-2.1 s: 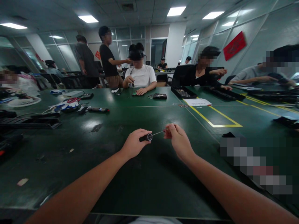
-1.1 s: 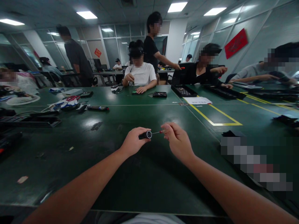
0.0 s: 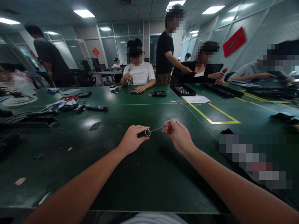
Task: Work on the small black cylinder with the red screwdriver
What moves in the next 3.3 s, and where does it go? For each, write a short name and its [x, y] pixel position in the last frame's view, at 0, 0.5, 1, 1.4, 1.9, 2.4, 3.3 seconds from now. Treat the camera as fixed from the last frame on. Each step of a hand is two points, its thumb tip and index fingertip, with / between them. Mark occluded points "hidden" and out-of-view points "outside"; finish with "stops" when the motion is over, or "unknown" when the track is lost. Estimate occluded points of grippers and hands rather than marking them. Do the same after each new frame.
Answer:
small black cylinder with silver rim: [144, 133] [144, 134] [145, 134] [144, 133] [141, 132] [148, 143] [138, 133]
small round cap: hidden hidden [150, 133] [151, 141] [151, 141] [151, 142] hidden
left hand: [148, 137]/[150, 128] [149, 138]/[150, 128] [149, 138]/[150, 129] [149, 137]/[149, 127] [148, 135]/[148, 131] [151, 146]/[153, 138] [144, 131]/[146, 133]
right hand: [170, 119]/[168, 123] [164, 125]/[162, 126] [162, 126]/[161, 127] [166, 124]/[164, 125] stops

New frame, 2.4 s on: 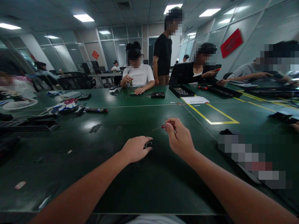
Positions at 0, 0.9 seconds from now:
small black cylinder with silver rim: [147, 144] [138, 135]
left hand: [150, 148]/[152, 140] [143, 133]/[145, 135]

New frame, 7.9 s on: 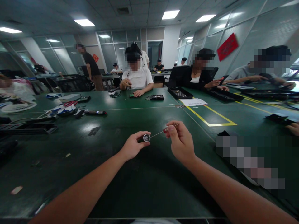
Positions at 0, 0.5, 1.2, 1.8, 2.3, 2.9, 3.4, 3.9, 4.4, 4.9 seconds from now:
red screwdriver: [164, 131] [159, 132] [157, 134] [157, 135] [156, 135] [155, 136] [157, 135] [156, 136] [157, 135] [160, 131]
right hand: [168, 126]/[165, 127] [161, 132]/[158, 129] [162, 132]/[157, 133] [161, 132]/[154, 131] [157, 135]/[155, 131] [156, 136]/[153, 135] [160, 131]/[155, 131] [159, 130]/[155, 135] [160, 131]/[156, 131] [164, 125]/[161, 129]

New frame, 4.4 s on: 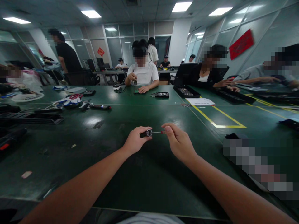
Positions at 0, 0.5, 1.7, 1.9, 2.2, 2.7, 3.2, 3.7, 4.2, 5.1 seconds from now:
right hand: [166, 128]/[161, 128] [170, 123]/[167, 127] [168, 125]/[162, 129] [167, 128]/[163, 127] [168, 127]/[162, 128] [166, 128]/[166, 133] [164, 129]/[164, 130] [166, 128]/[164, 127] [167, 126]/[164, 126] [169, 126]/[167, 127]

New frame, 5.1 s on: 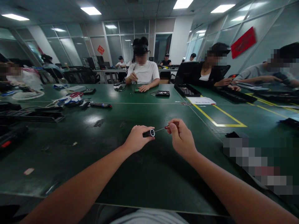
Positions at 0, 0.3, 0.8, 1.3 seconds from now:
small black cylinder with silver rim: [149, 133] [149, 134] [147, 131] [143, 126]
left hand: [154, 138]/[155, 128] [153, 138]/[155, 129] [153, 135]/[153, 126] [147, 126]/[147, 118]

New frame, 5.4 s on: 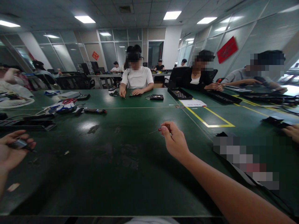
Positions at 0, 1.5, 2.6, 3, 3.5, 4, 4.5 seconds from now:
right hand: [163, 127]/[160, 127] [155, 135]/[157, 134] [160, 131]/[155, 130] [162, 129]/[159, 126] [163, 127]/[156, 128] [163, 128]/[156, 126] [161, 129]/[158, 125]

